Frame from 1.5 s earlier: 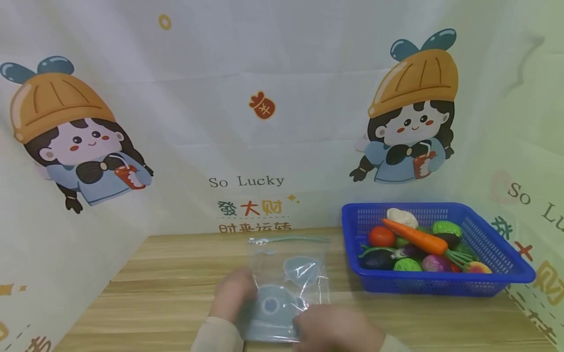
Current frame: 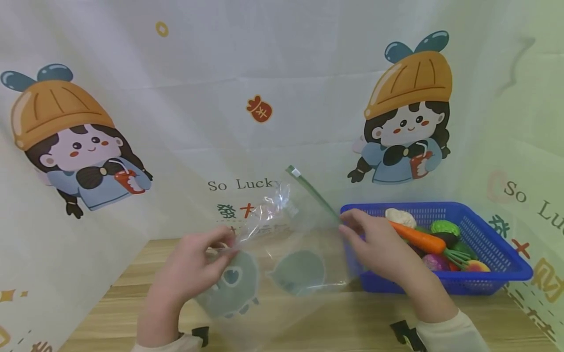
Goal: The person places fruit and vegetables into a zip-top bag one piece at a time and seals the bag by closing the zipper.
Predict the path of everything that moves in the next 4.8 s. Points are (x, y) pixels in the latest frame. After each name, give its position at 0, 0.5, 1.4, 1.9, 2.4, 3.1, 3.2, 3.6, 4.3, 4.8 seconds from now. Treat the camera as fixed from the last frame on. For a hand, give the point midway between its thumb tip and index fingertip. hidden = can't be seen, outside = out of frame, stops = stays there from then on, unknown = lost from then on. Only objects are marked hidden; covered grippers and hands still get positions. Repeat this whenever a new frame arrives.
clear zip-top bag: (271, 262) (277, 274) (293, 298) (289, 277) (295, 271) (310, 266) (311, 267) (311, 269) (317, 266) (317, 266)
left hand: (234, 245) (236, 221) (300, 259) (263, 241) (246, 232) (282, 243) (281, 248) (274, 249) (284, 239) (286, 240)
right hand: (327, 223) (312, 240) (294, 265) (321, 236) (334, 227) (334, 223) (336, 222) stops

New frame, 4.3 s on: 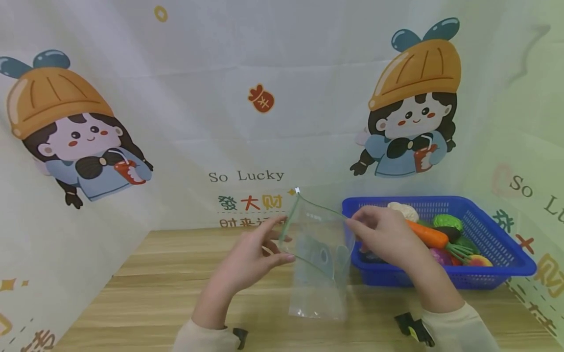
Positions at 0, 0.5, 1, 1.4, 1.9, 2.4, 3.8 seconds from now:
clear zip-top bag: (318, 260) (319, 260) (319, 260) (320, 261) (319, 260) (318, 260) (320, 280)
orange carrot: (426, 234) (426, 234) (426, 234) (418, 230) (420, 232) (425, 220) (349, 296)
left hand: (285, 232) (288, 233) (289, 234) (290, 234) (290, 234) (289, 235) (303, 233)
right hand: (336, 222) (340, 220) (391, 204) (404, 232) (413, 240) (419, 232) (331, 231)

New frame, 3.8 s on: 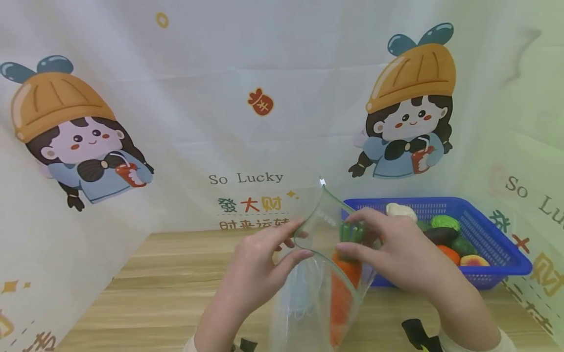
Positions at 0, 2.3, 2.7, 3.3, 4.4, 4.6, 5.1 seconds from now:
clear zip-top bag: (318, 280) (317, 264) (316, 265) (318, 265) (316, 267) stops
orange carrot: (344, 290) (310, 305) (309, 307) (307, 306) stops
long purple eggplant: (435, 237) hidden (415, 229) (350, 133) (305, 259) (301, 267) (288, 290)
left hand: (302, 233) (280, 220) (280, 220) (279, 219) (282, 222) (281, 222) (277, 223)

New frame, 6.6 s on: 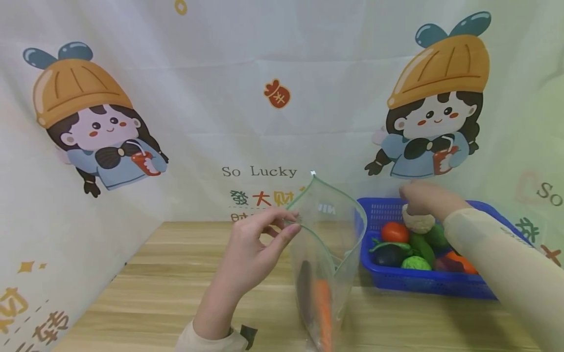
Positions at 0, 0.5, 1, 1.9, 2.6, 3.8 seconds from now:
clear zip-top bag: (325, 267) (325, 267) (326, 267) (325, 266) (335, 274) (330, 271)
orange carrot: (323, 310) (323, 310) (324, 310) (324, 310) (326, 309) (330, 331)
white garlic bulb: (418, 219) (417, 220) (417, 224) (373, 179) (345, 235) (332, 317)
left hand: (292, 222) (292, 223) (292, 223) (294, 224) (306, 234) (285, 217)
right hand: (391, 205) (392, 217) (392, 222) (361, 180) (328, 230) (335, 210)

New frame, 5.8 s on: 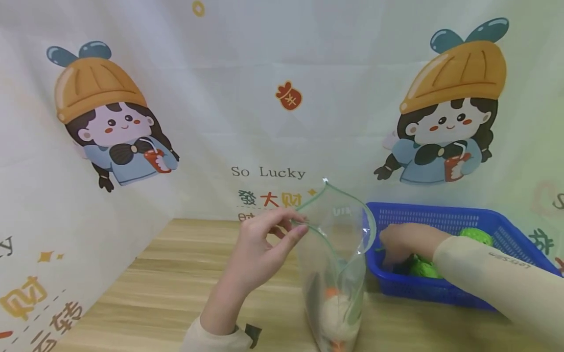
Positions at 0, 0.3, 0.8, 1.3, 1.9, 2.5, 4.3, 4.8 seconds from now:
orange carrot: (331, 293) (334, 295) (332, 295) (332, 293) (332, 293) (335, 343) stops
dark avocado: hidden (389, 203) (346, 198) (332, 232) (335, 267) (333, 280) stops

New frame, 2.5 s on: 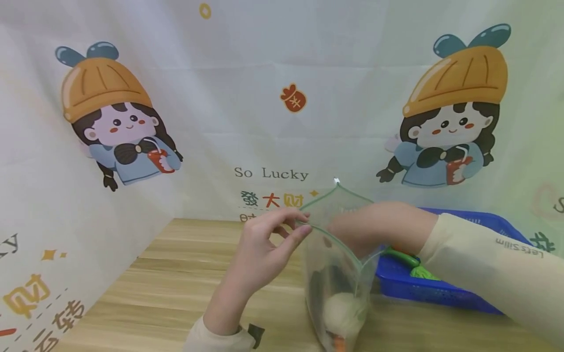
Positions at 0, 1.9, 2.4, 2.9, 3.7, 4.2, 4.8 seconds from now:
green chili pepper: (404, 257) (404, 257) (392, 251) (386, 220) (368, 142) (357, 228) (344, 299)
right hand: (327, 252) (393, 257) (393, 260) (387, 240) (364, 162) (336, 225) (338, 256)

